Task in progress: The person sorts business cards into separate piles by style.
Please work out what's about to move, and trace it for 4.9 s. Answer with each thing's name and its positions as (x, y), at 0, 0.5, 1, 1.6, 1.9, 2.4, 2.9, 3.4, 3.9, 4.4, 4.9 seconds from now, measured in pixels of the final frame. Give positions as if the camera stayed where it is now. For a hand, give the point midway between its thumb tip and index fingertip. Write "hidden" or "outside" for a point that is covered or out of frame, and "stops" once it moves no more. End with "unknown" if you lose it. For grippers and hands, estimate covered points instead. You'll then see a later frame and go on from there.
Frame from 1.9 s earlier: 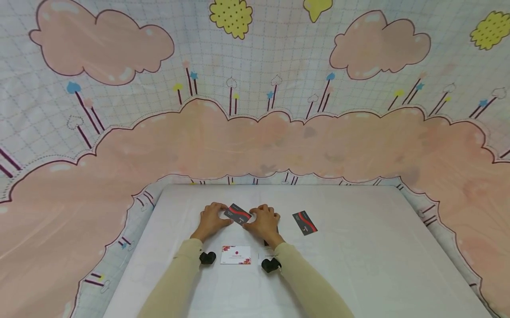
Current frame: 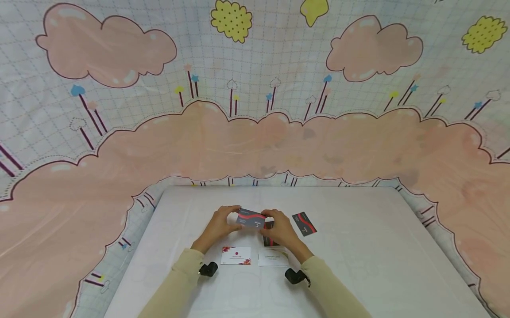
dark gray business card with red wave: (251, 219) (257, 221) (266, 226) (278, 232) (285, 237) (297, 245) (302, 250) (305, 252) (305, 254) (300, 257) (300, 257)
left hand: (237, 217) (241, 221) (249, 226) (262, 234) (269, 239) (280, 246) (285, 252) (288, 254) (287, 255) (276, 242) (261, 231)
right hand: (254, 222) (262, 224) (271, 229) (285, 234) (293, 238) (304, 247) (309, 251) (312, 254) (312, 255) (309, 244) (295, 236)

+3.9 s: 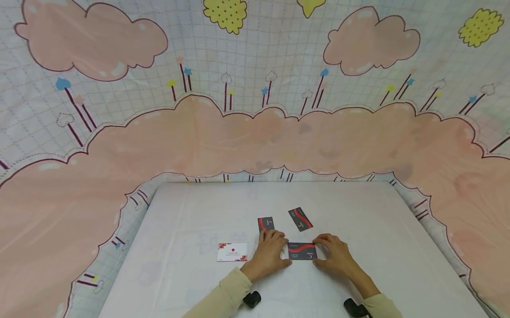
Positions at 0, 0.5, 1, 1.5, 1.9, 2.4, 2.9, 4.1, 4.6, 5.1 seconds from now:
left hand: (284, 251) (273, 238) (258, 228) (251, 224) (252, 222) (254, 223) (253, 225) (253, 223) (254, 219) (253, 225)
right hand: (308, 251) (306, 239) (292, 232) (276, 229) (270, 230) (268, 232) (268, 231) (266, 227) (267, 226) (272, 229)

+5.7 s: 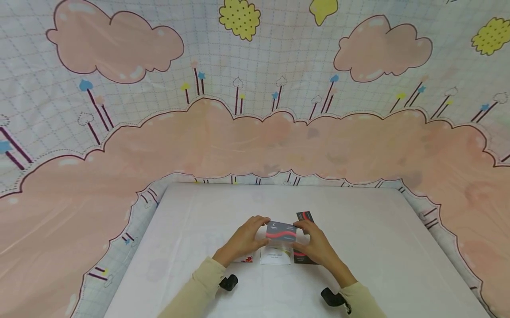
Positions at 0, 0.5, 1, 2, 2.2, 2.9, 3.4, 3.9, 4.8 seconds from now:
dark gray business card with red wave: (281, 232) (292, 237) (300, 245) (309, 254) stops
left hand: (265, 230) (274, 237) (283, 246) (292, 254) (292, 255) (291, 254) (290, 249) (287, 227) (289, 215)
right hand: (288, 234) (298, 239) (306, 247) (314, 254) (315, 255) (315, 255) (316, 249) (317, 233) (309, 228)

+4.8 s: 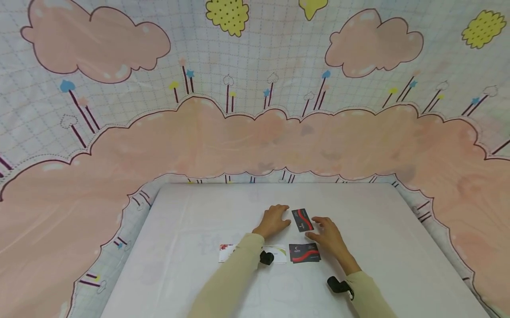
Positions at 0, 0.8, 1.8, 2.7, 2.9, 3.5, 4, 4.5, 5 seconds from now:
dark gray business card with red wave: (303, 220) (303, 220) (301, 221) (302, 219) (302, 219) (302, 217) (302, 219) (297, 225) (297, 229)
left hand: (284, 214) (290, 215) (288, 219) (289, 217) (289, 218) (289, 217) (286, 218) (284, 220) (282, 226)

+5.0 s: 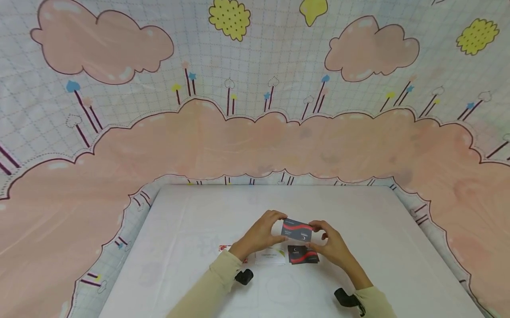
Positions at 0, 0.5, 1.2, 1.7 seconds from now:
dark gray business card with red wave: (296, 231) (300, 241) (302, 248) (302, 252)
left hand: (282, 228) (283, 241) (285, 249) (285, 253)
right hand: (302, 234) (304, 242) (308, 248) (307, 251)

